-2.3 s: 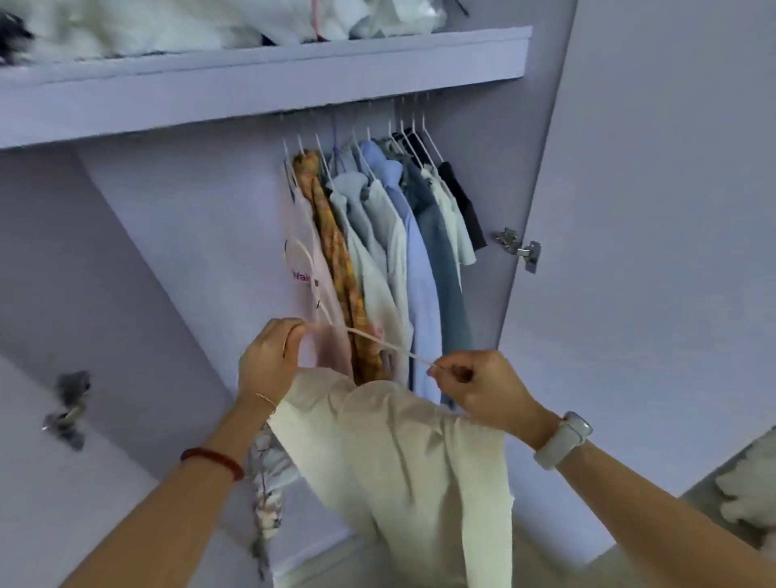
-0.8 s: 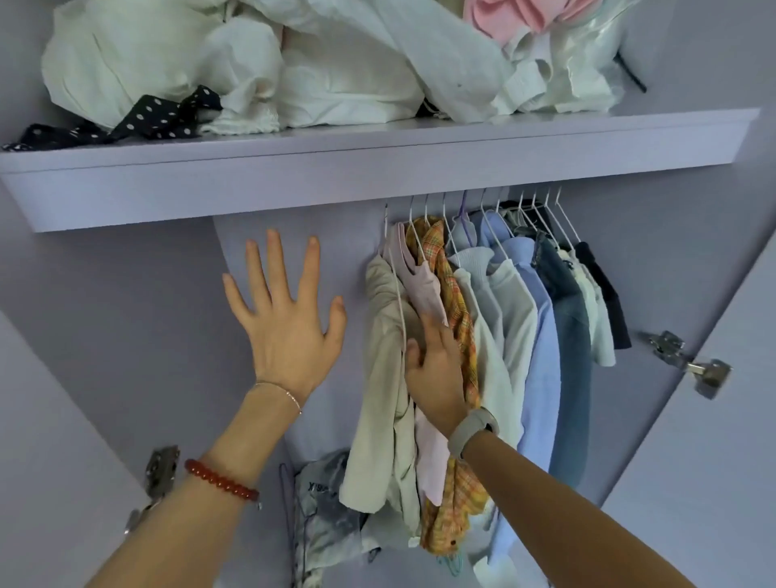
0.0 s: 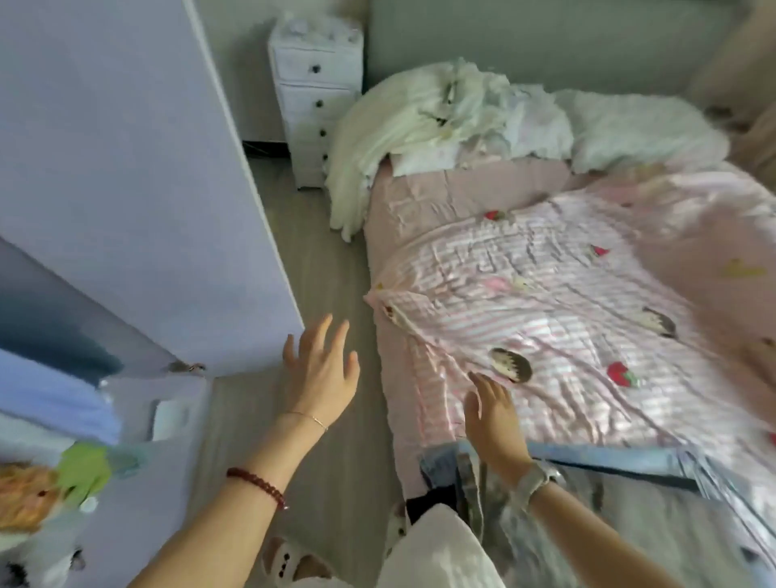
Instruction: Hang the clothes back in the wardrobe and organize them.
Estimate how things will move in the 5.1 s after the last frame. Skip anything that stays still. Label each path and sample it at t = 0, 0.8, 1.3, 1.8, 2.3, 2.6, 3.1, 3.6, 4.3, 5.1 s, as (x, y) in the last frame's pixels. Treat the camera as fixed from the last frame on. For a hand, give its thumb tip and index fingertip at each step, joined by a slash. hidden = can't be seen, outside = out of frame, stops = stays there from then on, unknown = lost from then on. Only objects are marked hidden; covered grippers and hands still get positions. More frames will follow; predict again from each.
camouflage trousers on white hanger: (618, 527) outside (639, 560) (707, 542) (563, 366) (365, 267) (175, 311) outside outside outside
left hand: (351, 363)/(343, 343) (665, 503)/(673, 482) (722, 473)/(722, 454) (770, 398)/(735, 395) (468, 187)/(441, 206) (202, 95)/(222, 111) outside outside unknown
right hand: (470, 394)/(469, 376) outside outside outside (645, 181)/(630, 195) (298, 67)/(308, 90) (25, 102)/(89, 131) outside unknown

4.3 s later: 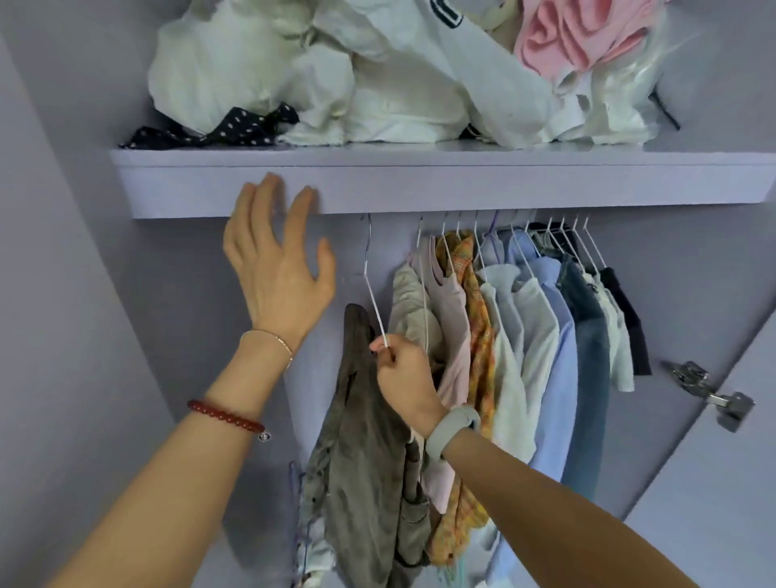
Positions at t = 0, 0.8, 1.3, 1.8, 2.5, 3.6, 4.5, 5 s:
camouflage trousers on white hanger: (364, 455) (392, 402) stops
left hand: (319, 237)/(303, 188) (337, 223)/(307, 163) (395, 336)/(382, 284) outside unknown
right hand: (388, 351)/(370, 345) (400, 294)/(396, 286) (452, 367)/(457, 337) outside unknown

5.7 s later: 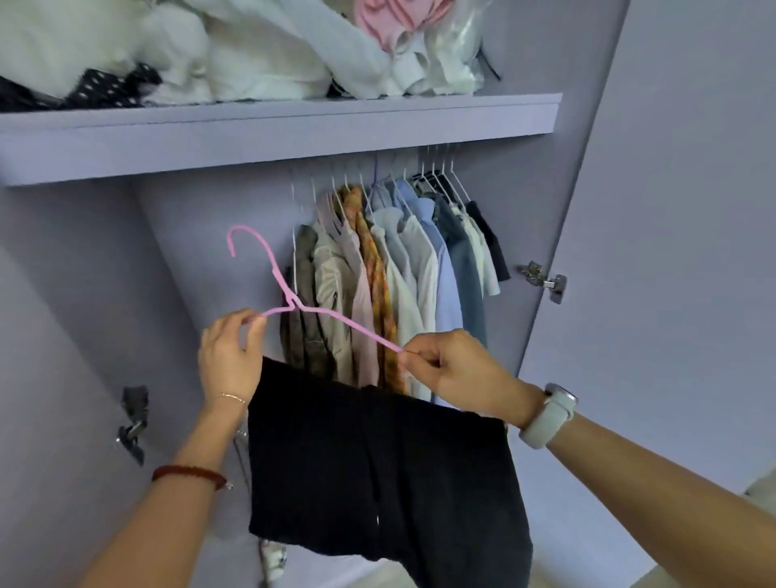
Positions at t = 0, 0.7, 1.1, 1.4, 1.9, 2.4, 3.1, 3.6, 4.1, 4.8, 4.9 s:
black trousers on pink hanger: (382, 467) (265, 390) (278, 343) (296, 376) (302, 400) stops
left hand: (257, 319)/(254, 317) (199, 183)/(164, 128) (220, 190)/(172, 135) (219, 189)/(171, 136) (275, 253)/(258, 203) (603, 476)/(600, 445) unknown
right hand: (396, 351)/(407, 374) (270, 256)/(264, 273) (278, 241)/(274, 254) (274, 250)/(280, 260) (334, 288)/(332, 270) (712, 577)/(709, 560) unknown

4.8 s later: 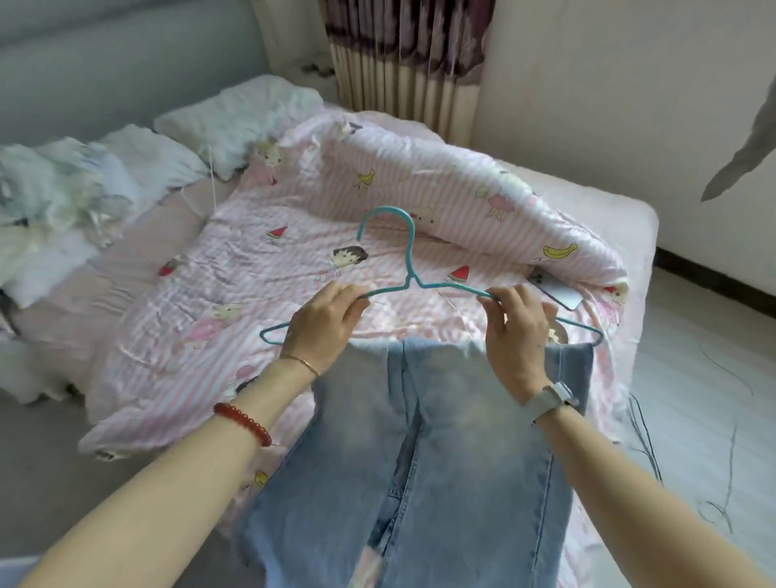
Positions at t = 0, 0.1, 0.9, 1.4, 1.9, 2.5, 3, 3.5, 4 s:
blue jeans on teal hanger: (418, 455) (390, 457) hidden hidden hidden hidden hidden hidden hidden
left hand: (369, 298)/(371, 293) (309, 294)/(305, 292) unknown
right hand: (487, 291)/(485, 295) (441, 269)/(442, 276) unknown

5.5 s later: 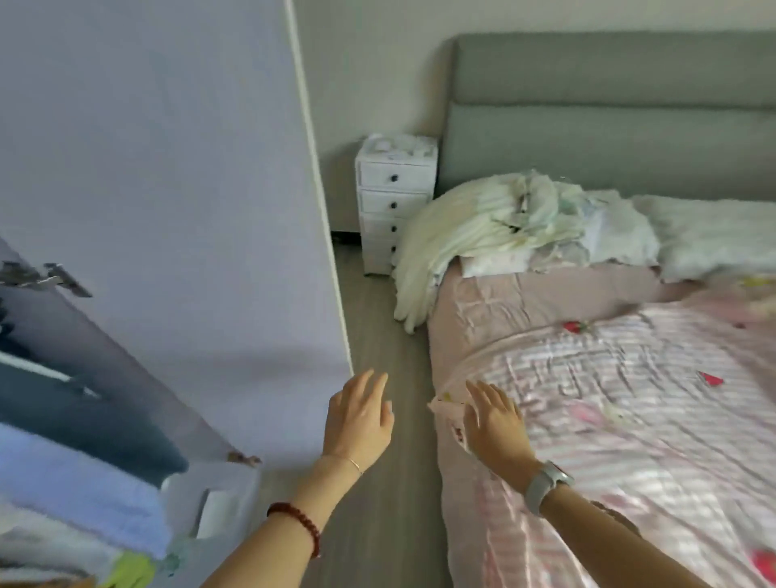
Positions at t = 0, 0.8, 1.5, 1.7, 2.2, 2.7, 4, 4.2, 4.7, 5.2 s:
white strappy dress on blue hanger: (467, 224) (467, 224) (462, 218) (466, 218) (495, 182) (489, 223) (417, 465) (368, 513) outside outside
left hand: (385, 403)/(383, 381) (497, 215)/(498, 207) (496, 236)/(494, 226) (492, 228)/(489, 218) (501, 164)/(500, 149) (530, 113)/(518, 81) (360, 347)/(326, 383) (190, 465)/(154, 527) unknown
right hand: (465, 400)/(466, 381) (561, 233)/(565, 227) (531, 218)/(528, 222) (542, 216)/(541, 214) (590, 141)/(595, 155) (642, 168)/(644, 194) (554, 333)/(568, 347) (425, 376)/(446, 383) outside unknown

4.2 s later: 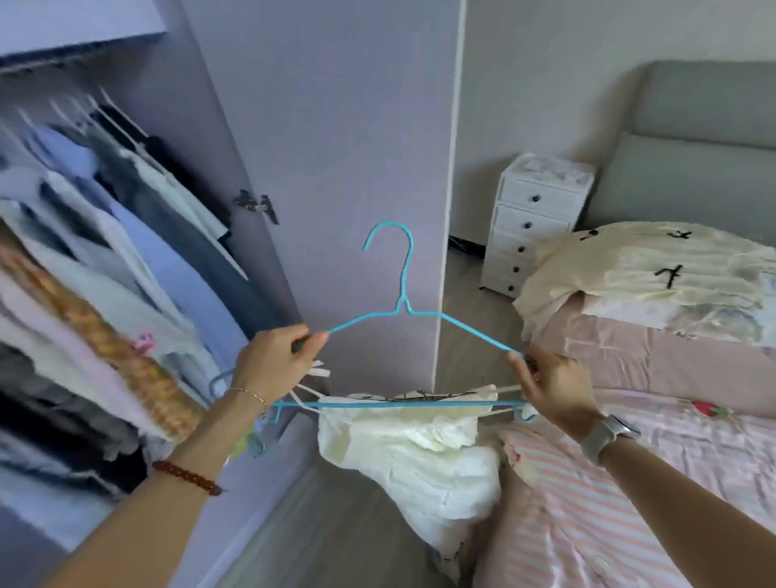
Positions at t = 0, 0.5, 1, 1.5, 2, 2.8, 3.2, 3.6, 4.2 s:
white strappy dress on blue hanger: (418, 467) (162, 500) outside outside outside (3, 477) (3, 477) hidden hidden
left hand: (327, 327)/(295, 356) outside outside outside outside outside (103, 309)/(101, 278) (462, 343)/(465, 328) (687, 272)/(691, 264)
right hand: (510, 351)/(527, 370) (146, 284)/(186, 300) outside outside outside outside (191, 306)/(198, 288) (532, 347)/(534, 334) outside

